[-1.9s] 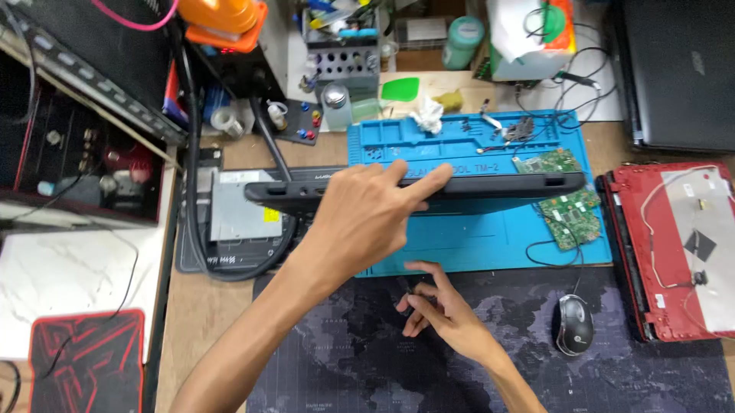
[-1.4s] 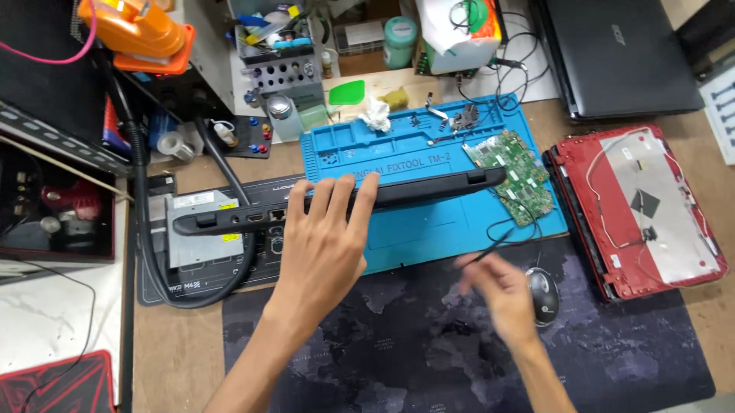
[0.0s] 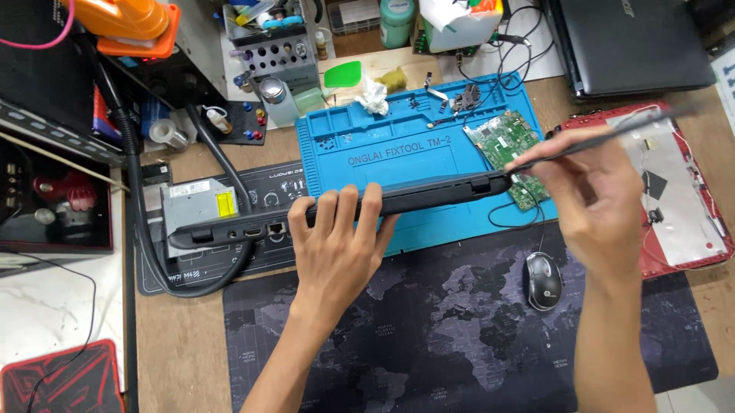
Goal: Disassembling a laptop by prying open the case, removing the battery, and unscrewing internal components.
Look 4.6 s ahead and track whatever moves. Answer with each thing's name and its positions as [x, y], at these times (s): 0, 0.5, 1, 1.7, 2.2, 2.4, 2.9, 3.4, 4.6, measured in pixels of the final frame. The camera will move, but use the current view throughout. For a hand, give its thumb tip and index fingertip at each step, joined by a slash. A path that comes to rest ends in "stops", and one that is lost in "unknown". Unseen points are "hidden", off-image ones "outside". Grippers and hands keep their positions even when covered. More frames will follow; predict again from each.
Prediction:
black laptop with open bottom bays: [342, 208] [355, 210] [360, 216] [362, 217] [359, 223] [362, 219] [355, 220] [365, 201] [344, 159]
thin black pry tool: [591, 141] [467, 198] [419, 192] [314, 159] [210, 211] [267, 222] [202, 165] [256, 153] [564, 105]
left hand: [394, 208]/[371, 190] [386, 221]/[380, 192] [289, 234]/[241, 214] [288, 235]/[190, 214] [275, 241]/[187, 226] [279, 240]/[190, 223] [271, 244]/[184, 221] [288, 221]/[238, 223] [291, 182]/[305, 137]
right hand: [534, 162]/[544, 150] [422, 197]/[417, 195] [391, 203]/[381, 206] [292, 212]/[289, 203] [209, 249]/[203, 238] [233, 244]/[223, 236] [204, 229]/[210, 231] [217, 202]/[215, 194] [518, 109]/[528, 108]

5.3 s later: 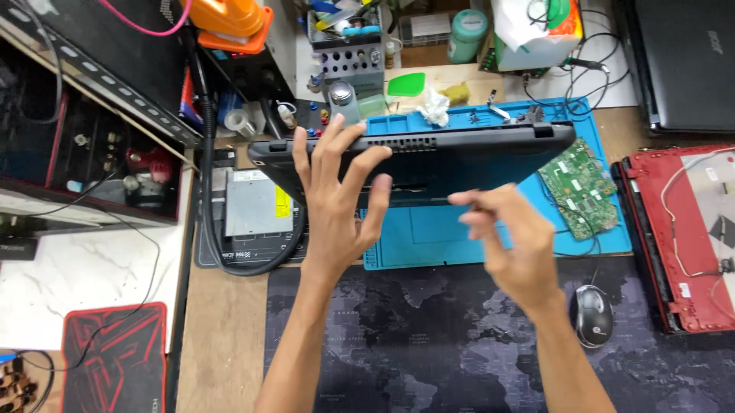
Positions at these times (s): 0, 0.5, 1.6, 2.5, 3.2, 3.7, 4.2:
black laptop with open bottom bays: [413, 163] [414, 179] [411, 184] [494, 185] [494, 193] [493, 192] hidden
thin black pry tool: [477, 206] [375, 207] [268, 239] [203, 205] [217, 235] [231, 227] [242, 218]
left hand: [385, 175]/[390, 154] [385, 200]/[383, 201] [256, 233]/[284, 236] [203, 201]/[203, 199] [248, 222]/[220, 226] [256, 216]/[235, 218] [267, 210]/[252, 212]
right hand: [469, 210]/[461, 207] [427, 216]/[434, 193] [509, 183]/[554, 173] [583, 179]/[613, 153] [579, 189]/[609, 161] [582, 183]/[609, 156] unknown

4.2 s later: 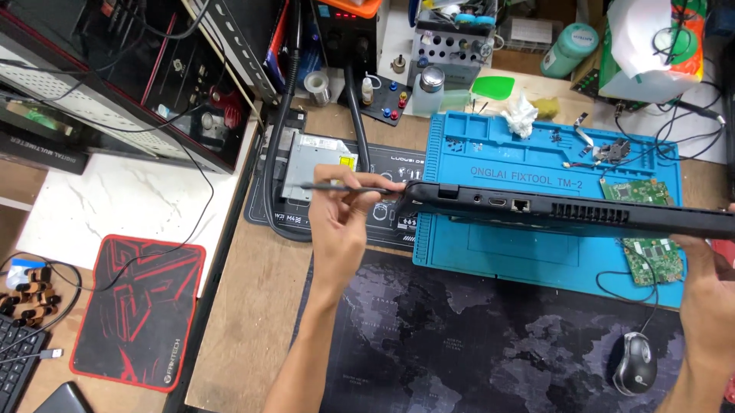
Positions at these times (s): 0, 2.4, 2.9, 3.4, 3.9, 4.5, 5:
left hand: [372, 187]/[361, 185] [365, 199]/[350, 200] [371, 200]/[356, 202] [362, 200]/[343, 197] [363, 197]/[346, 193] [367, 200]/[349, 197] [373, 193]/[354, 188]

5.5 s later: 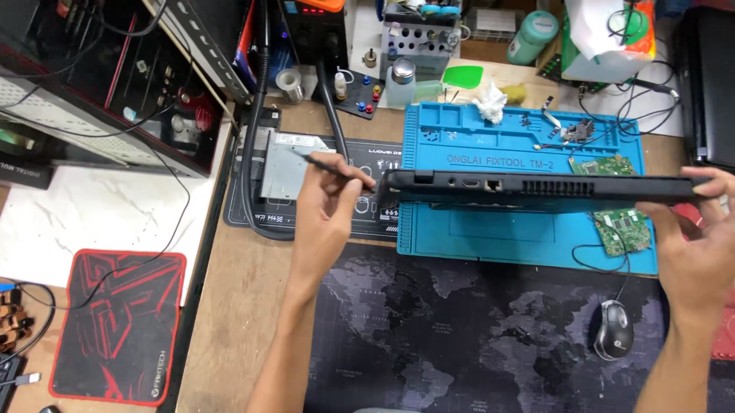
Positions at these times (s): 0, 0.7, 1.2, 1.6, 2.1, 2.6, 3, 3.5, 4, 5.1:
black laptop with open bottom bays: [542, 192] [528, 169] [533, 174] [525, 161] [486, 184] [487, 196] [482, 203] [471, 234] [508, 253] [518, 255]
thin black pry tool: [333, 170] [386, 192] [388, 193] [385, 180] [369, 180] [353, 180] [347, 197] [367, 250] hidden outside
left hand: [357, 184]/[351, 177] [430, 185]/[397, 151] [421, 180]/[388, 149] [427, 173]/[392, 144] [415, 171]/[388, 164] [387, 178]/[396, 173] [388, 193]/[392, 176] [421, 243]/[378, 202] [481, 303]/[393, 198] [489, 293]/[399, 181]
right hand: [642, 199]/[693, 195] [609, 181]/[669, 185] [652, 194]/[653, 186] [635, 178]/[635, 182] [597, 174]/[606, 187] [585, 194]/[587, 202] [577, 189]/[584, 189] [514, 169]/[510, 160] [478, 169]/[470, 166] outside

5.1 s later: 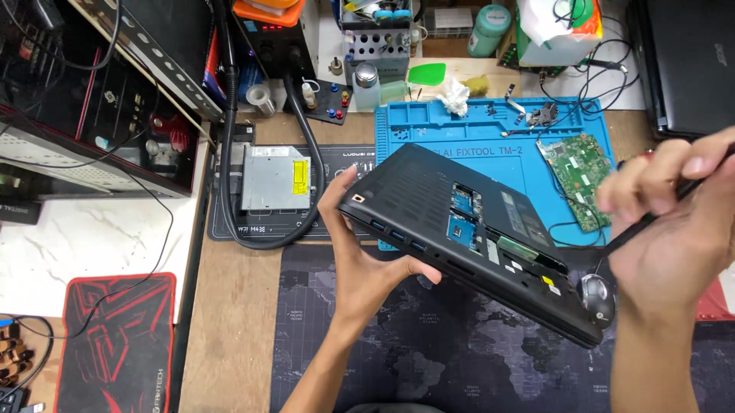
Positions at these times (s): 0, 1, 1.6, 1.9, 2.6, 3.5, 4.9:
black laptop with open bottom bays: [465, 229] [447, 186] [455, 166] [459, 162] [457, 165] [464, 152] [468, 146]
thin black pry tool: [657, 211] hidden hidden [545, 298] [512, 293] [485, 278] [482, 278]
left hand: [443, 269]/[350, 173] [426, 251]/[355, 212] [429, 218]/[357, 184] [430, 216]/[362, 178] [434, 225]/[358, 180] [417, 204]/[356, 164] [379, 203]/[358, 173]
right hand: [729, 160]/[683, 175] [514, 152]/[500, 166] [496, 213]/[486, 223] [518, 274]/[509, 261] [470, 253]/[471, 250] [468, 229]/[463, 240] [470, 225]/[447, 227]

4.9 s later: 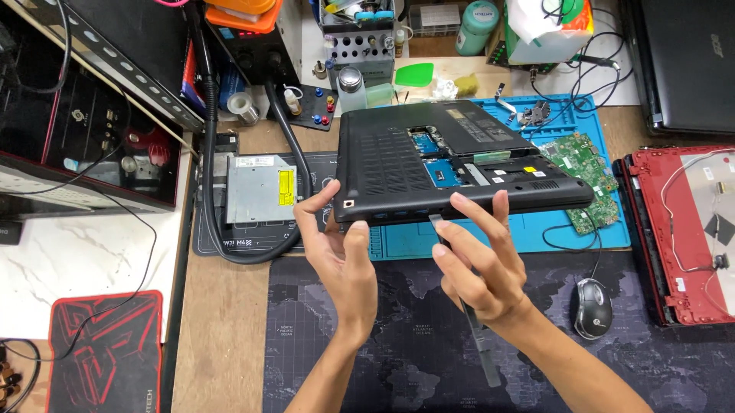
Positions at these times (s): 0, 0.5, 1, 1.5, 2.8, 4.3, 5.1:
thin black pry tool: [467, 304] [466, 294] [473, 295] [470, 292] [634, 268] [510, 278] [427, 233]
left hand: [359, 223]/[337, 191] [385, 220]/[325, 216] [398, 209]/[409, 216] [384, 207]/[392, 210] [390, 201]/[393, 202] [388, 206]/[386, 209] [381, 215]/[383, 217]
right hand: [455, 246]/[429, 250] [452, 240]/[428, 248] [460, 244]/[434, 248] [455, 242]/[426, 246] [578, 219]/[566, 225] [482, 250]/[456, 245] [427, 243]/[419, 258]

